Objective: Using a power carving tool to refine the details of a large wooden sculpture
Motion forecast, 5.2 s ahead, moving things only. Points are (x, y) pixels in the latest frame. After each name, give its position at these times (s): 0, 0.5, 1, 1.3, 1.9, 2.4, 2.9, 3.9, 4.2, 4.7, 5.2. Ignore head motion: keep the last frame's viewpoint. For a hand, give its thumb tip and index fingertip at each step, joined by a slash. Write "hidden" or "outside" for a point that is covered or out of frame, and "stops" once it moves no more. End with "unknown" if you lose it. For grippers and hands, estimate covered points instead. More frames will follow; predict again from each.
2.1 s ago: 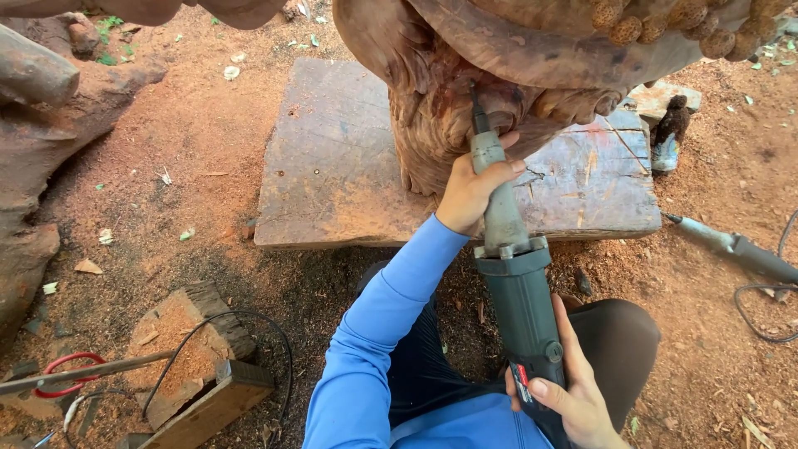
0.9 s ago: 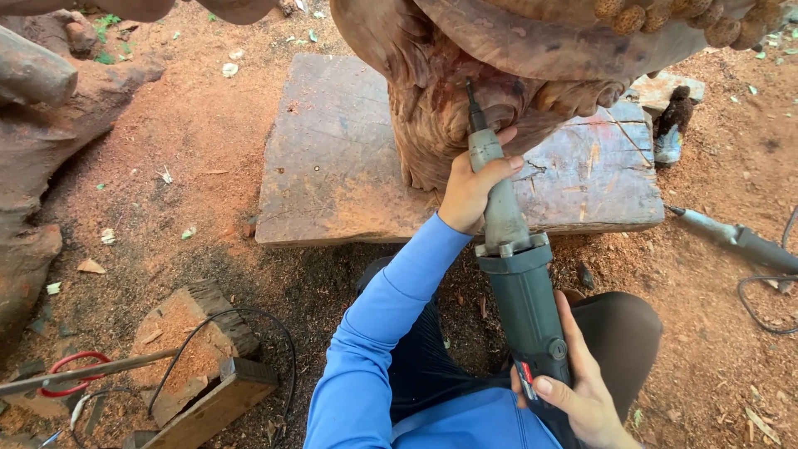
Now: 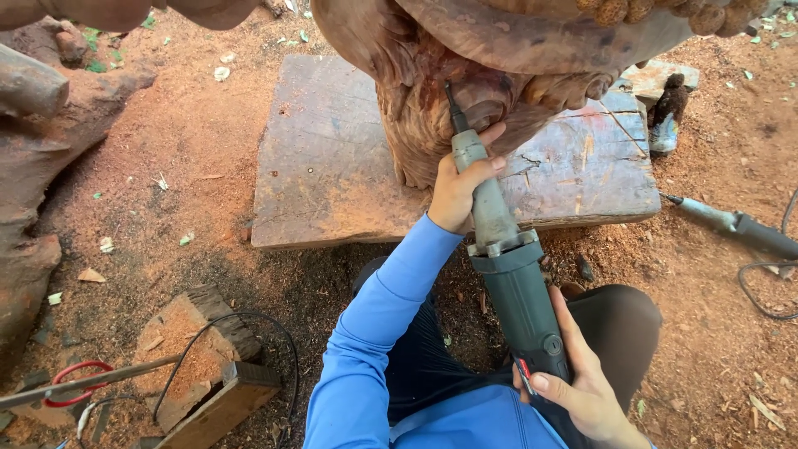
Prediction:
green and grey power die grinder: (509, 264) (516, 257) (516, 254) (517, 255) (516, 254) (517, 254) (515, 250) (523, 262) (523, 260) (525, 263) (527, 266)
left hand: (502, 161)/(504, 126) (519, 149)/(519, 127) (516, 147)/(515, 123) (522, 146)/(519, 123) (520, 148)/(516, 123) (518, 147)/(518, 129) (516, 143)/(518, 130) (528, 156)/(517, 126) (528, 156)/(517, 124) (531, 159)/(515, 125) (535, 164)/(520, 137)
right hand: (535, 376)/(553, 287) (542, 368)/(561, 282) (541, 365)/(558, 279) (540, 366)/(558, 280) (541, 366)/(559, 282) (540, 365)/(560, 279) (535, 360)/(557, 275) (544, 373)/(565, 290) (543, 369)/(564, 288) (546, 374)/(565, 290) (547, 377)/(567, 295)

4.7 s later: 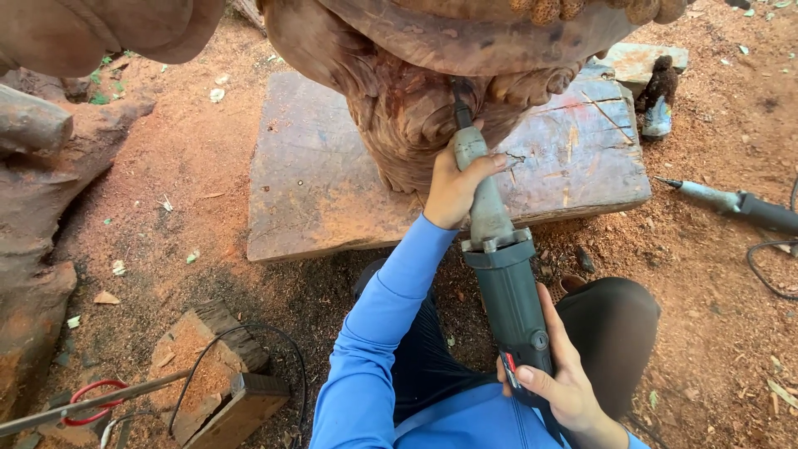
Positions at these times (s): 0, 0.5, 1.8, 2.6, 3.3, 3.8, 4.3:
green and grey power die grinder: (500, 261) (502, 264) (504, 269) (516, 300) (508, 314) (469, 275) (449, 273)
left hand: (500, 157)/(486, 124) (505, 161)/(491, 136) (502, 168)/(489, 134) (517, 214)/(517, 207) (501, 229)/(504, 220) (457, 164)/(456, 144) (445, 160)/(449, 145)
right hand: (520, 370)/(541, 285) (522, 372)/(544, 289) (518, 374)/(544, 293) (535, 387)/(545, 307) (540, 411)/(567, 340) (506, 401)/(530, 306) (465, 413)/(504, 310)

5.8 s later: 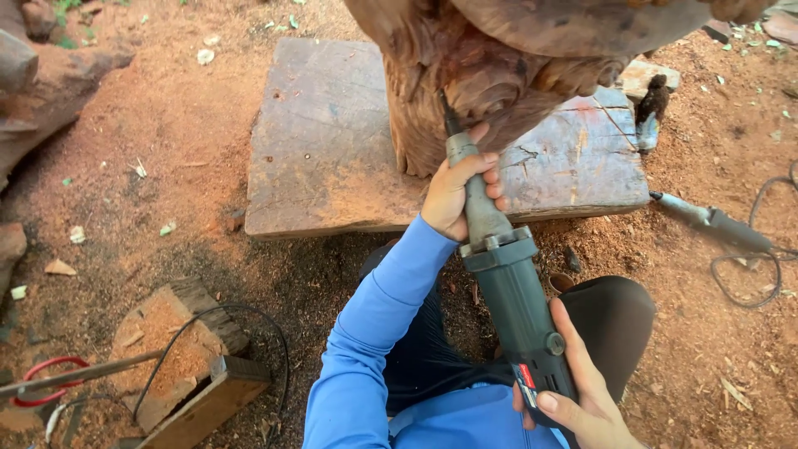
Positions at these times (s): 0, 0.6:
green and grey power die grinder: (503, 263) (506, 282)
left hand: (494, 158)/(489, 124) (498, 188)/(505, 152)
right hand: (542, 393)/(560, 303) (539, 392)/(559, 329)

